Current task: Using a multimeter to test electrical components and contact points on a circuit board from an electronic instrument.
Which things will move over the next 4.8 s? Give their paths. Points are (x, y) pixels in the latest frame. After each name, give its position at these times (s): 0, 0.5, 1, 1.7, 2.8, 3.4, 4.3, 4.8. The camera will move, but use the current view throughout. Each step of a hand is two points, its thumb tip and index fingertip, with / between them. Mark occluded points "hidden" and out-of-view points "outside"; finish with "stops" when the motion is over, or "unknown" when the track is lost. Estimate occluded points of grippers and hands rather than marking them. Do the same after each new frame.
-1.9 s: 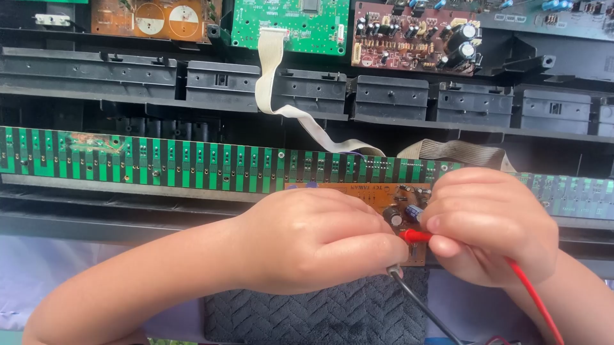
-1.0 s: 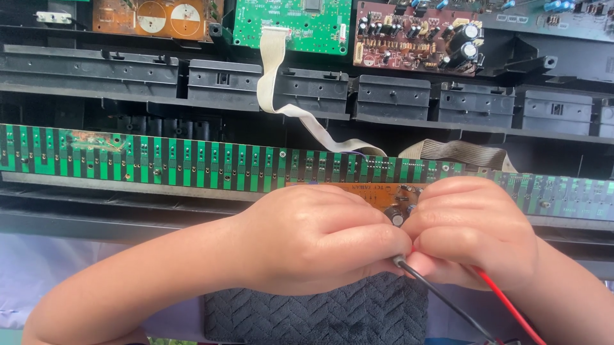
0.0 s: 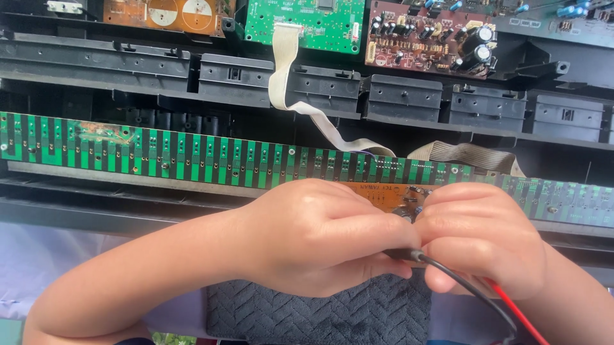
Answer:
red multimeter probe: (489, 282) (427, 251) (426, 258) (431, 265) (429, 271) (492, 298) (482, 282) (420, 253)
black multimeter probe: (403, 254) (406, 262) (405, 287) (403, 290) (410, 285) (409, 277) (407, 267) (407, 252)
left hand: (404, 270)/(412, 246) (406, 273)/(400, 255) (396, 284)/(401, 276) (395, 285)/(408, 282) (403, 280)/(410, 273) (403, 266)/(415, 266) (396, 277)/(416, 264) (401, 249)/(389, 247)
right hand: (439, 284)/(443, 257) (450, 266)/(435, 250) (456, 283)/(440, 257) (461, 304)/(452, 266) (452, 312)/(445, 273) (432, 282)/(431, 253) (445, 278)/(435, 247) (444, 284)/(438, 247)

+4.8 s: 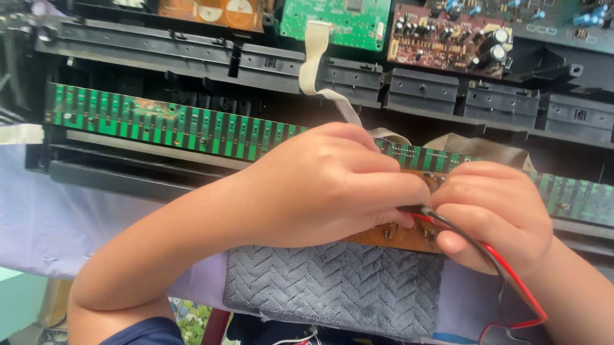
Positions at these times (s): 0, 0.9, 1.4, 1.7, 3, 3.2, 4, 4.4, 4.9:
red multimeter probe: (426, 218) (395, 209) (383, 222) (380, 223) (382, 221) (378, 219) (378, 221) (379, 221) (376, 232)
black multimeter probe: (414, 209) (334, 235) (336, 249) (335, 251) (338, 256) (340, 256) (340, 259) (342, 264) (338, 257)
left hand: (409, 207)/(397, 204) (341, 218)/(352, 219) (349, 231)/(357, 223) (350, 234)/(356, 224) (352, 240)/(353, 233) (353, 240)/(354, 236) (348, 242)/(354, 237) (354, 245)/(356, 242) (334, 244)/(353, 242)
right hand: (447, 242)/(444, 215) (416, 248)/(412, 209) (387, 269)/(401, 235) (381, 272)/(395, 237) (395, 260)/(396, 228) (390, 261)/(393, 229) (394, 264)/(394, 229) (394, 266)/(395, 230) (397, 273)/(393, 237)

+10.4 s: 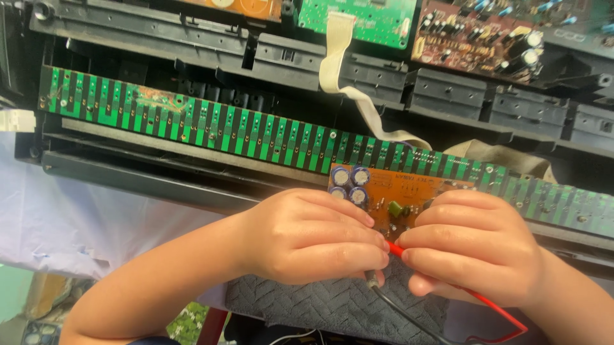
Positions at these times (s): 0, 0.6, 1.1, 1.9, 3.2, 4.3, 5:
black multimeter probe: (370, 277) (369, 273) (366, 270) (369, 266) (368, 265) (370, 258) (371, 257)
left hand: (364, 264)/(382, 255) (363, 277)/(382, 255) (359, 275)/(380, 252) (368, 269)/(380, 250) (363, 270)/(379, 252) (368, 261)/(378, 245) (369, 262)/(377, 243)
right hand: (414, 293)/(410, 256) (418, 296)/(412, 260) (417, 285)/(412, 252) (418, 286)/(413, 253) (418, 286)/(411, 254) (423, 272)/(412, 247) (425, 273)/(413, 247)

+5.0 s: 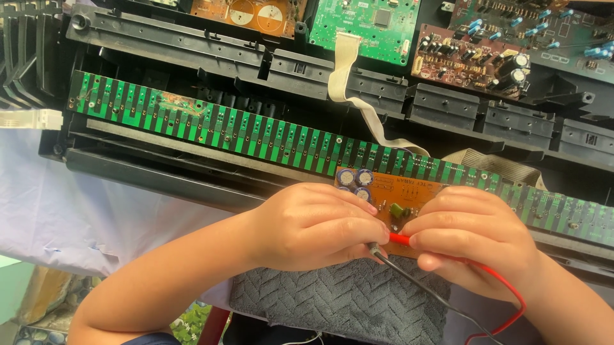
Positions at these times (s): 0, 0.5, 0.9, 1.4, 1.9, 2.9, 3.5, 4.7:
right hand: (424, 263)/(413, 242) (421, 265)/(413, 243) (422, 267)/(412, 244) (421, 264)/(412, 245) (423, 261)/(413, 244) (426, 263)/(413, 244) (422, 262)/(411, 241) (418, 268)/(400, 244)

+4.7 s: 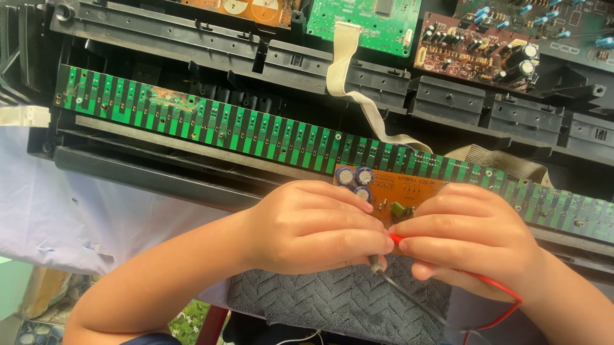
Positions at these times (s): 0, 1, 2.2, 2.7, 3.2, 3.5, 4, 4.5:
red multimeter probe: (397, 240) (407, 240) (410, 251) (418, 246) (419, 249) (406, 262) (419, 259) (415, 258)
right hand: (419, 272)/(400, 247) (433, 268)/(422, 247) (437, 279)/(426, 257) (446, 273)/(437, 253) (445, 287)/(438, 260) (419, 321)/(421, 284) (442, 315)/(440, 281) (445, 308)/(436, 276)

